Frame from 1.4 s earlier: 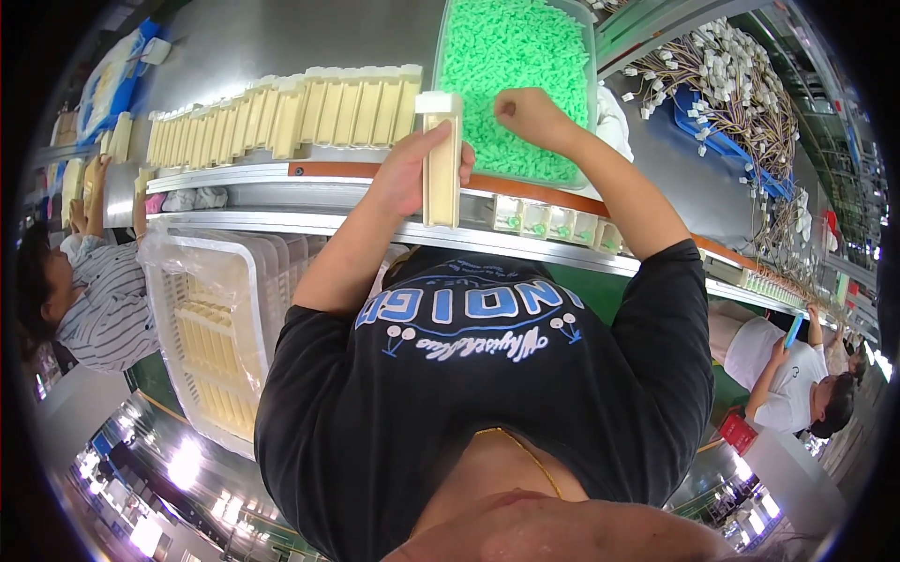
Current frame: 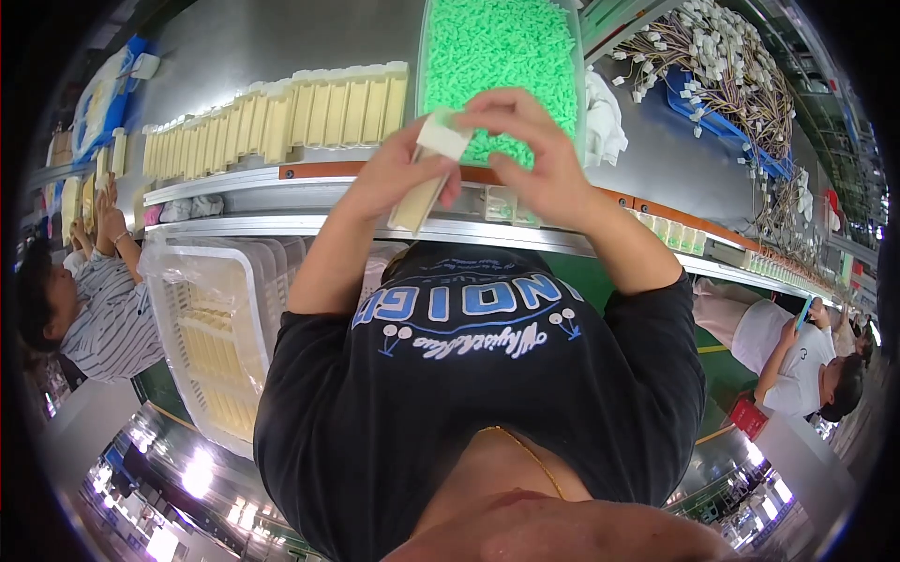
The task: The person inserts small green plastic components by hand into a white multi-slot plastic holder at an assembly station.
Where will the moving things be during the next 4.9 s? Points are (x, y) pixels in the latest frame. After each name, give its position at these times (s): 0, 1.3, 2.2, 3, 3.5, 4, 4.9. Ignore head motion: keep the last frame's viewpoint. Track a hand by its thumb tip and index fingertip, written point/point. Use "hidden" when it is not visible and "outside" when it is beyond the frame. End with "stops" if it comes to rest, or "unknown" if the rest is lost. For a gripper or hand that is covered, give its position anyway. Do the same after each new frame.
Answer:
cream plastic holder with white cap: (426, 174) (480, 201) stops
cream plastic holder with white cap: hidden (281, 123) (371, 115) (408, 150) (438, 165) (457, 194) (457, 210)
small green plastic component: (453, 119) (486, 212) stops
small green plastic component: hidden hidden hidden (472, 111) (464, 96) (464, 119) (463, 168)
left hand: (451, 158)/(458, 137) (274, 94)/(282, 77) (361, 79)/(366, 69) (406, 115)/(424, 123) (452, 167)/(456, 136) (476, 196)/(482, 163) (476, 215)/(497, 190)
right hand: (508, 150)/(467, 119) (520, 127)/(508, 118) (454, 130)/(447, 120) (474, 116)/(478, 114) (474, 87)/(481, 88) (458, 147)/(469, 148) (488, 163)/(474, 156)

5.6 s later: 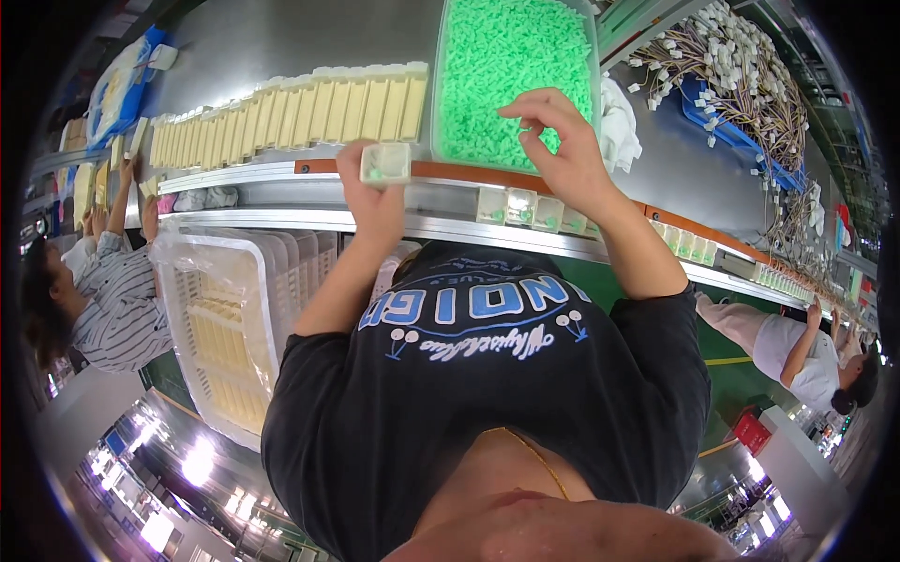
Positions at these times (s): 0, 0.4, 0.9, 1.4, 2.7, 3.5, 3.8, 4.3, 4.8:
cream plastic holder with white cap: (385, 164) (452, 198) (463, 199) stops
cream plastic holder with white cap: (413, 103) (413, 103) (413, 103) (406, 70) (411, 150) (477, 198) (465, 229) (465, 200) (408, 171)
small green plastic component: (377, 173) (457, 209) (469, 209) stops
small green plastic component: hidden hidden hidden hidden (484, 89) (487, 163) (480, 192) (478, 162) (395, 143)
left hand: (411, 171)/(388, 142) (459, 221)/(444, 191) (400, 76)/(405, 57) (386, 51)/(387, 40) (411, 117)/(435, 127) (484, 207)/(502, 171) (479, 235)/(510, 210) (484, 204)/(504, 174) (423, 156)/(422, 125)
right hand: (528, 137)/(503, 116) (509, 147)/(494, 134) (505, 149)/(498, 136) (508, 109)/(499, 100) (491, 93)/(487, 88) (503, 161)/(502, 156) (496, 182)/(498, 176) (503, 162)/(484, 148) (516, 147)/(484, 120)

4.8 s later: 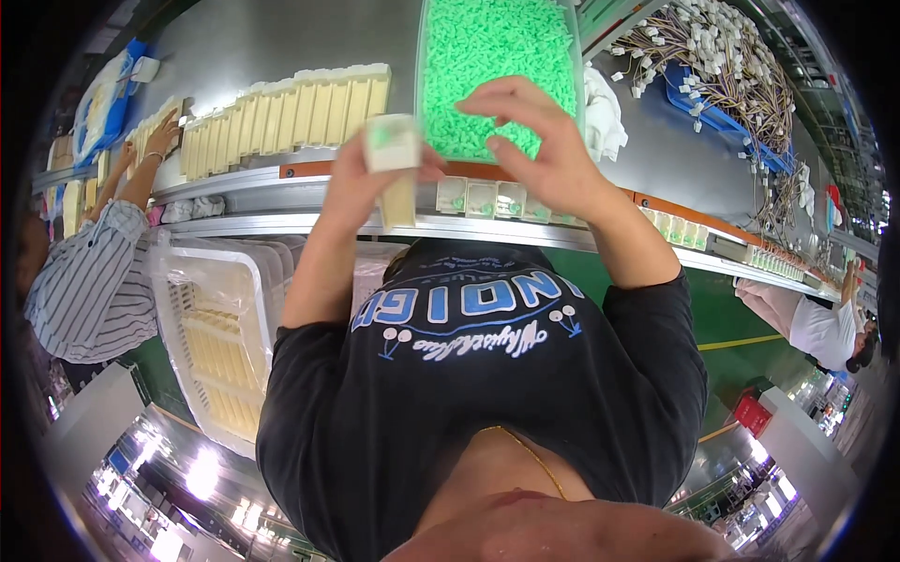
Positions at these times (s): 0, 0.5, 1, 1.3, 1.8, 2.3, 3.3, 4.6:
cream plastic holder with white cap: (481, 198) (481, 198) (537, 206) hidden hidden hidden hidden hidden
cream plastic holder with white cap: (451, 195) (451, 195) (480, 196) hidden hidden hidden hidden hidden
cream plastic holder with white cap: (395, 166) (407, 198) (438, 191) (551, 197) (679, 229) (727, 248) hidden hidden
row of assembled plastic holders: (605, 218) (605, 218) (654, 224) (703, 238) (745, 257) (773, 266) hidden hidden
small green plastic component: (381, 139) (416, 208) hidden hidden hidden hidden hidden hidden
left hand: (409, 151)/(407, 120) (430, 214)/(404, 189) (445, 197)/(438, 202) (560, 206)/(555, 206) (683, 243)/(673, 244) (725, 267)/(711, 260) (333, 57)/(338, 44) (339, 83)/(346, 68)
right hand: (505, 138)/(471, 111) (509, 148)/(492, 132) (528, 153)/(516, 139) (611, 184)/(607, 170) (677, 268)/(681, 259) (675, 301)/(681, 293) (584, 121)/(583, 104) (573, 129)/(567, 118)

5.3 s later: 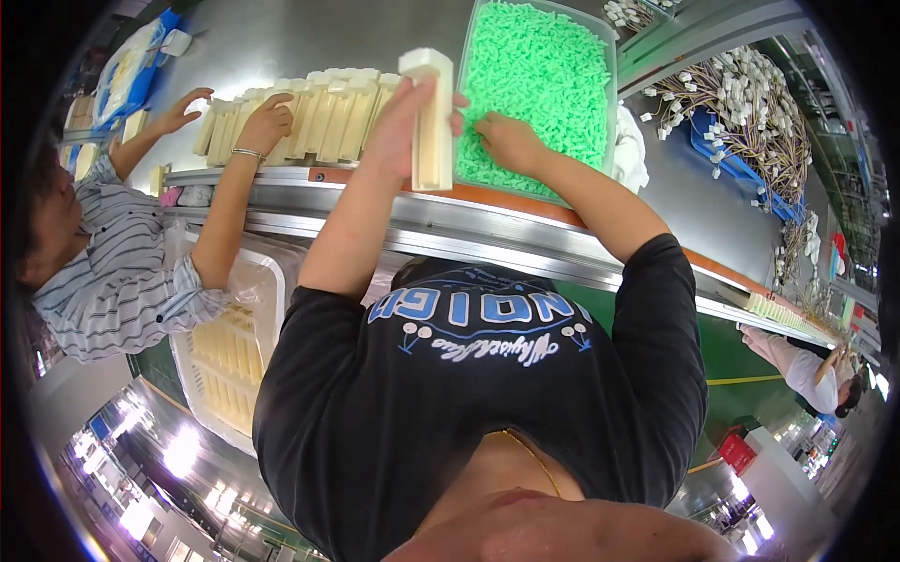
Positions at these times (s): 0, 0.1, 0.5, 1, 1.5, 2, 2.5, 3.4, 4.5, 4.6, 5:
cream plastic holder with white cap: (432, 121) (447, 131) (460, 155) (481, 161) (481, 178) (504, 221) (516, 226) (501, 218) (496, 231) (494, 224) (519, 226)
small green plastic component: hidden hidden hidden hidden (538, 136) hidden hidden (519, 170) (498, 241) (501, 232) (525, 237)
left hand: (426, 75)/(446, 80) (445, 87)/(468, 102) (462, 116)/(482, 134) (487, 127)/(499, 138) (493, 154)/(498, 154) (513, 224)/(528, 197) (523, 233)/(540, 206) (522, 201)/(534, 195) (495, 242)/(480, 209) (497, 245)/(482, 216) (508, 248)/(492, 229)
right hand: (489, 138)/(482, 133) (487, 137)/(480, 131) (498, 133)/(493, 128) (535, 160)/(531, 158) (544, 132)/(544, 133) (531, 180)/(538, 181) (540, 189)/(547, 189) (553, 182)/(529, 166) (552, 159)/(541, 147) stops

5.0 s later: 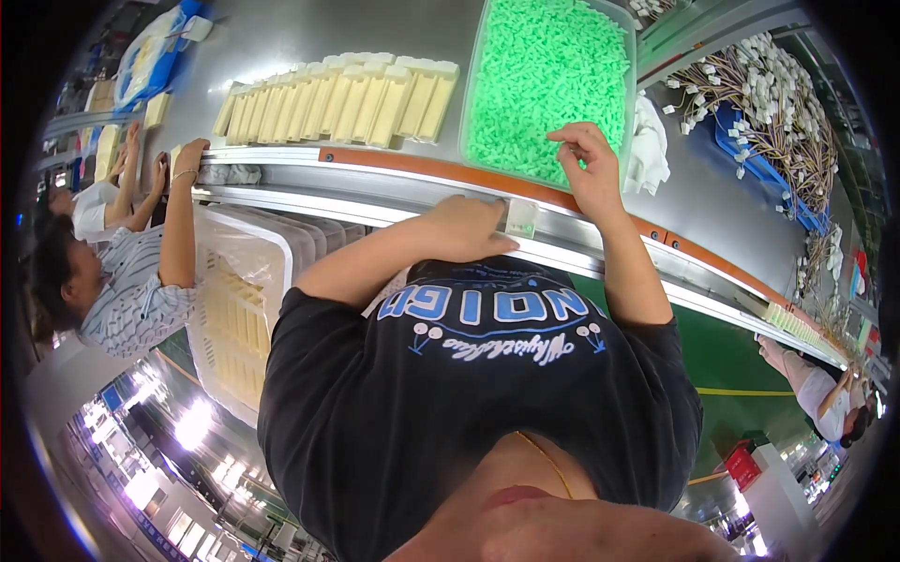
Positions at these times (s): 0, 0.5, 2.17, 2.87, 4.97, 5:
cream plastic holder with white cap: hidden (381, 108) (464, 165) (478, 229) (506, 217) (506, 217)
small green plastic component: hidden hidden (529, 113) (497, 193) (510, 228) (510, 228)
left hand: (509, 239)/(497, 219) (376, 75)/(386, 62) (474, 131)/(489, 140) (488, 229)/(518, 218) (362, 74)/(373, 54) (361, 74)/(372, 54)
right hand: (564, 150)/(552, 137) (565, 146)/(554, 134) (541, 111)/(542, 108) (521, 183)/(514, 176) (558, 135)/(553, 123) (558, 135)/(552, 123)

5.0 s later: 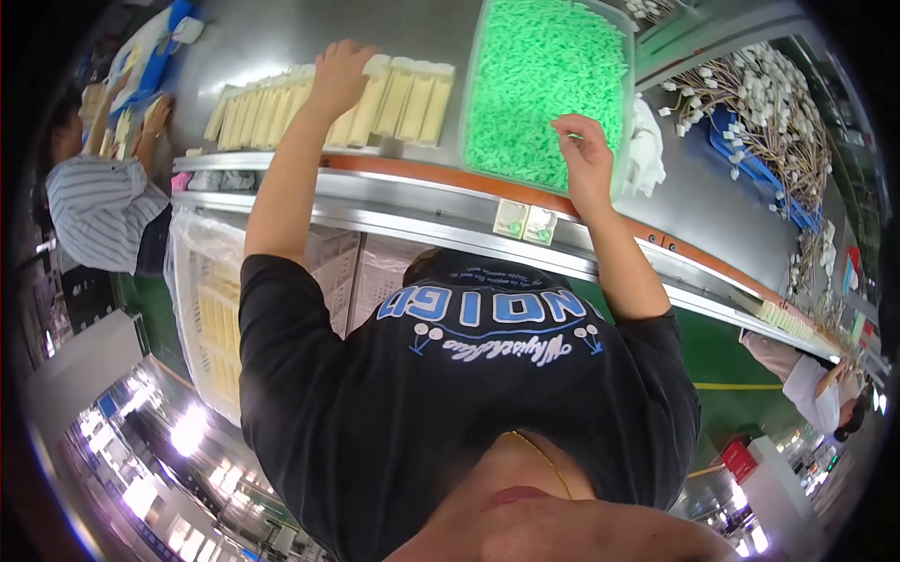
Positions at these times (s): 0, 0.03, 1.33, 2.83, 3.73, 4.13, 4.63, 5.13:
cream plastic holder with white cap: (368, 101) (369, 101) (459, 153) (488, 239) (499, 213) (454, 169) (456, 190) (484, 210)
small green plastic component: hidden hidden hidden (517, 208) (526, 174) (444, 121) (464, 202) (489, 220)
left hand: (368, 73)/(380, 53) (366, 73)/(378, 53) (457, 106)/(477, 124) (501, 239)/(522, 244) (524, 215)/(540, 207) (475, 146)/(473, 124) (473, 220)/(455, 189) (481, 228)/(477, 212)
right hand: (564, 138)/(559, 126) (563, 137)/(558, 125) (542, 131)/(541, 116) (542, 204)/(537, 201) (556, 192)/(524, 169) (558, 158)/(548, 102) (535, 157)/(526, 136) (528, 156)/(521, 140)

